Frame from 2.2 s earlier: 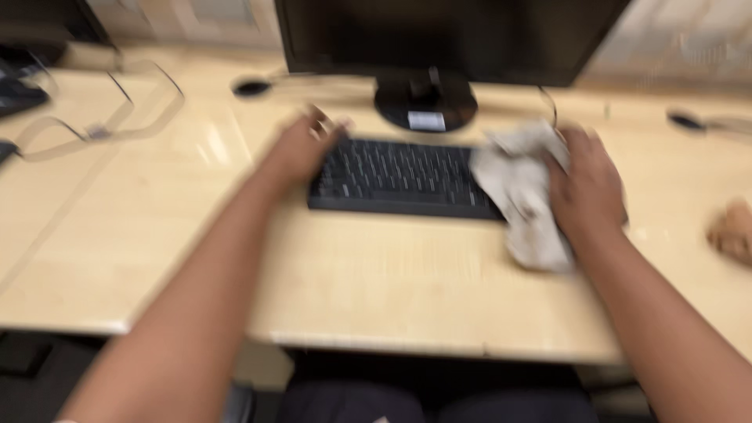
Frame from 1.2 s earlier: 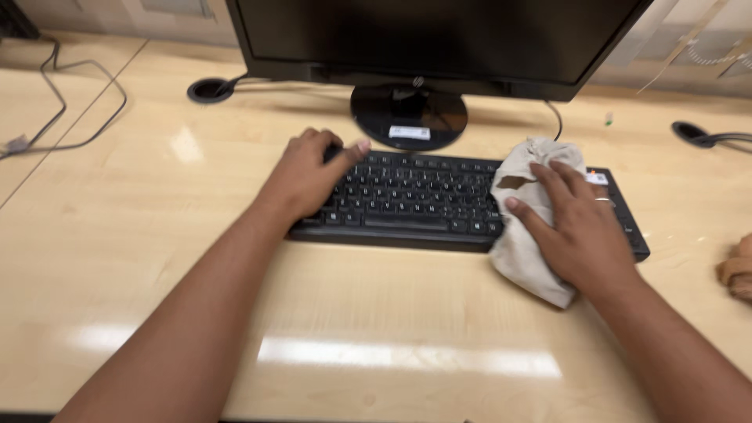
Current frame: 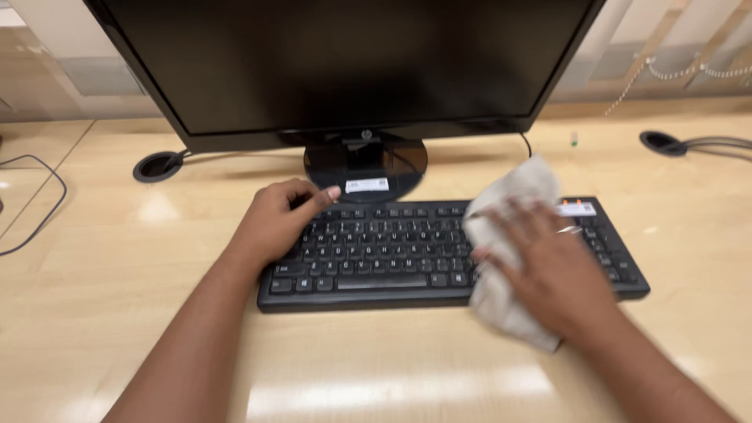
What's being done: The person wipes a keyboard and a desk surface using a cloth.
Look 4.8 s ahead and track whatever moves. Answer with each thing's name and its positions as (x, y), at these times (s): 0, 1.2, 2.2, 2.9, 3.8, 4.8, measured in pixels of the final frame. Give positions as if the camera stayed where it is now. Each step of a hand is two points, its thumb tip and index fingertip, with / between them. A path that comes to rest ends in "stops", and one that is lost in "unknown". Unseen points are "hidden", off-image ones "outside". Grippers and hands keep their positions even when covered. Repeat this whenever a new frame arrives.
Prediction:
off-white cloth: (515, 250) (497, 256) (568, 239) (545, 236) (533, 235) (498, 243)
right hand: (488, 248)/(496, 201) (479, 257)/(488, 205) (546, 222)/(562, 195) (522, 227)/(540, 187) (520, 222)/(534, 198) (488, 239)/(489, 198)

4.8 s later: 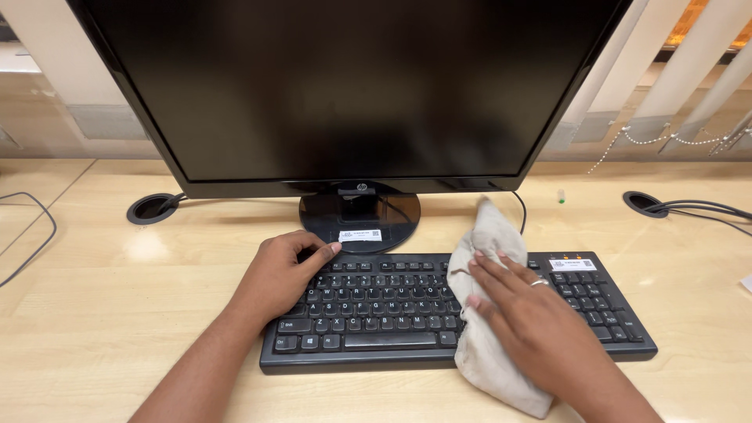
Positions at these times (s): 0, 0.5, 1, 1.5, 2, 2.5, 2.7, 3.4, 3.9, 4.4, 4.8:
off-white cloth: (493, 305) (516, 300) (552, 294) (574, 289) (576, 290) (569, 292) (511, 297) (547, 291) (584, 326) (626, 347) (574, 288)
right hand: (484, 302)/(483, 258) (505, 294)/(510, 252) (532, 280)/(549, 240) (547, 271)/(576, 244) (561, 266)/(578, 248) (551, 273)/(561, 243) (514, 295)/(509, 258) (552, 302)/(523, 271) (585, 346)/(567, 306) (618, 394)/(624, 326) (569, 283)/(577, 249)

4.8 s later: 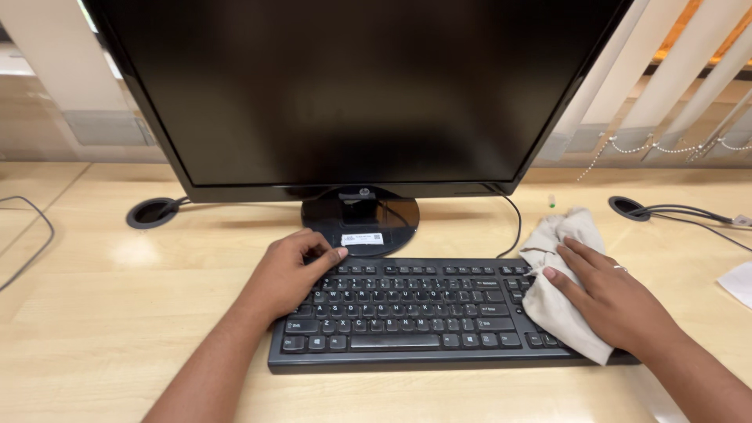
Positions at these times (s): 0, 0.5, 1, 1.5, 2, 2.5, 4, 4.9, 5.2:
black keyboard: (449, 314) (458, 312) (468, 315) (467, 308) (465, 313) (466, 328) stops
off-white cloth: (564, 284) (537, 312) (548, 302) (448, 311) (536, 302) (531, 306) (430, 308) (430, 349) (487, 315)
left hand: (344, 251)/(330, 260) (353, 253)/(329, 267) (340, 237)/(332, 266) (338, 232)/(332, 260) (341, 233)/(333, 261) (340, 233)/(322, 274) (345, 237)/(325, 273) stops
right hand: (560, 280)/(567, 248) (519, 331)/(522, 287) (525, 303)/(534, 258) (426, 327)/(437, 265) (509, 307)/(529, 261) (513, 315)/(518, 262) (431, 360)/(430, 307) (428, 339)/(427, 286) (493, 313)/(508, 268)

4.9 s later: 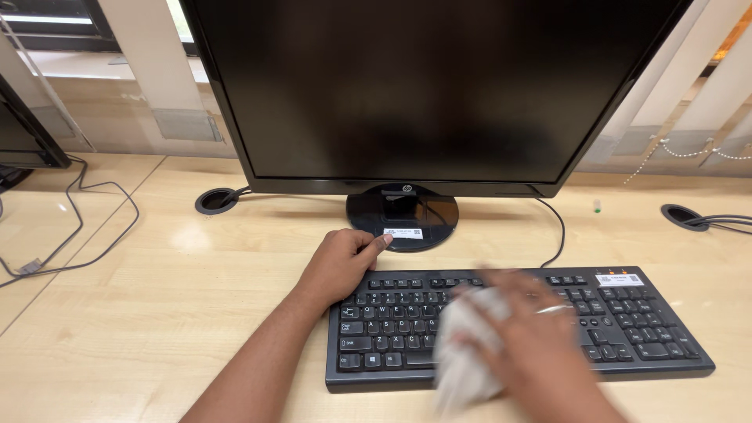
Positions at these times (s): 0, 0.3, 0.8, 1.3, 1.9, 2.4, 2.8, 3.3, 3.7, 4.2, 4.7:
black keyboard: (510, 327) (510, 328) (505, 324) (502, 327) (505, 326) (512, 325) (507, 321) (522, 324) (514, 346) (514, 328) (515, 337)
off-white cloth: (470, 347) (527, 318) (521, 293) (453, 344) (448, 339) (370, 314) (437, 309) (331, 314) (331, 392) (387, 390) (377, 352)
left hand: (390, 237)/(372, 269) (393, 237)/(371, 269) (390, 235)/(368, 268) (387, 235)/(365, 270) (389, 229)/(368, 270) (362, 214)/(374, 259) (340, 203)/(375, 256) (326, 192)/(379, 240) (328, 197)/(374, 245) (368, 214)/(371, 260) (369, 216)/(373, 263)
right hand: (468, 336)/(468, 286) (534, 316)/(550, 274) (521, 296)/(518, 255) (456, 333)/(452, 294) (457, 327)/(455, 282) (383, 308)/(389, 278) (448, 302)/(442, 261) (337, 301)/(354, 275) (330, 392)/(341, 342) (396, 414)/(396, 362) (395, 346)/(406, 299)

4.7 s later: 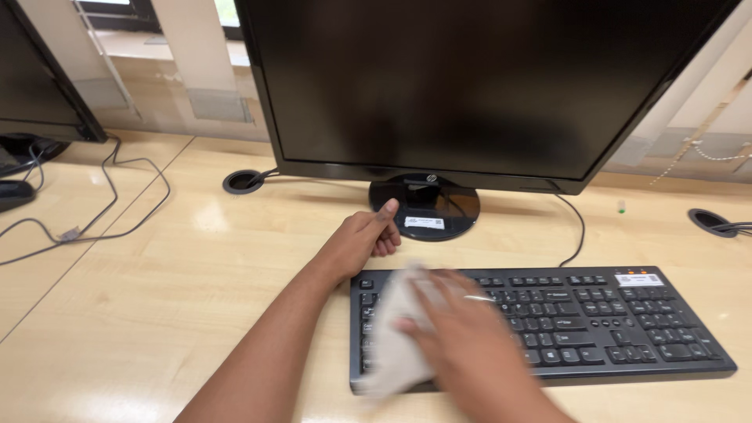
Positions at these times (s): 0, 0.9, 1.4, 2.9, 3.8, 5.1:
off-white cloth: (396, 333) (373, 313) (577, 311) (660, 287) (367, 324) (655, 315)
left hand: (393, 201)/(394, 248) (398, 204)/(382, 245) (404, 212)/(383, 248) (408, 222)/(385, 249) (388, 207)/(380, 238) (405, 220)/(369, 263)
right hand: (415, 327)/(426, 284) (385, 306)/(392, 278) (581, 315)/(576, 274) (665, 286)/(663, 262) (364, 335)/(367, 283) (675, 304)/(695, 289)

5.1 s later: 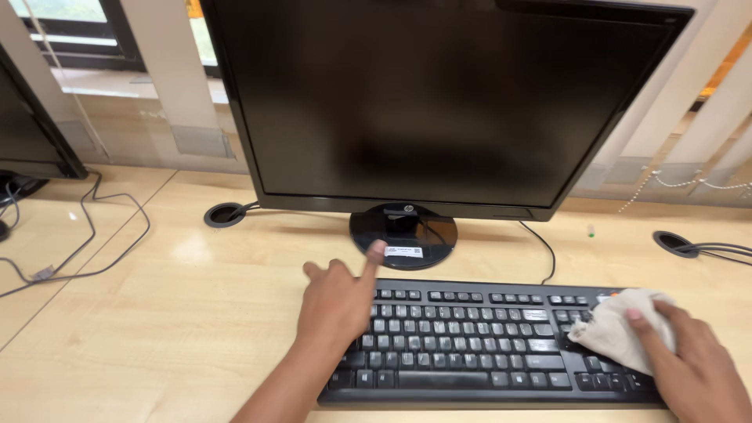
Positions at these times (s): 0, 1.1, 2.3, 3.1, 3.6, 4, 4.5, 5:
black keyboard: (505, 343) (505, 313) (507, 307) (515, 318) (535, 325) (508, 301) (516, 303) (516, 303)
off-white cloth: (619, 329) (700, 311) (402, 292) (354, 326) (430, 328) (429, 283) (331, 238) (324, 267)
left hand: (378, 246)/(346, 289) (325, 286)/(349, 269) (311, 297)/(332, 239) (353, 325)/(333, 226) (426, 316)/(394, 274) (424, 288)/(439, 240) (346, 249)/(325, 235) (317, 254)/(342, 248)
right hand: (635, 318)/(653, 302) (686, 256)/(677, 252) (371, 285)/(356, 257) (335, 268)/(325, 204) (690, 248)/(674, 247) (687, 275)/(687, 307) (690, 261)/(682, 312) (683, 259)/(673, 289)

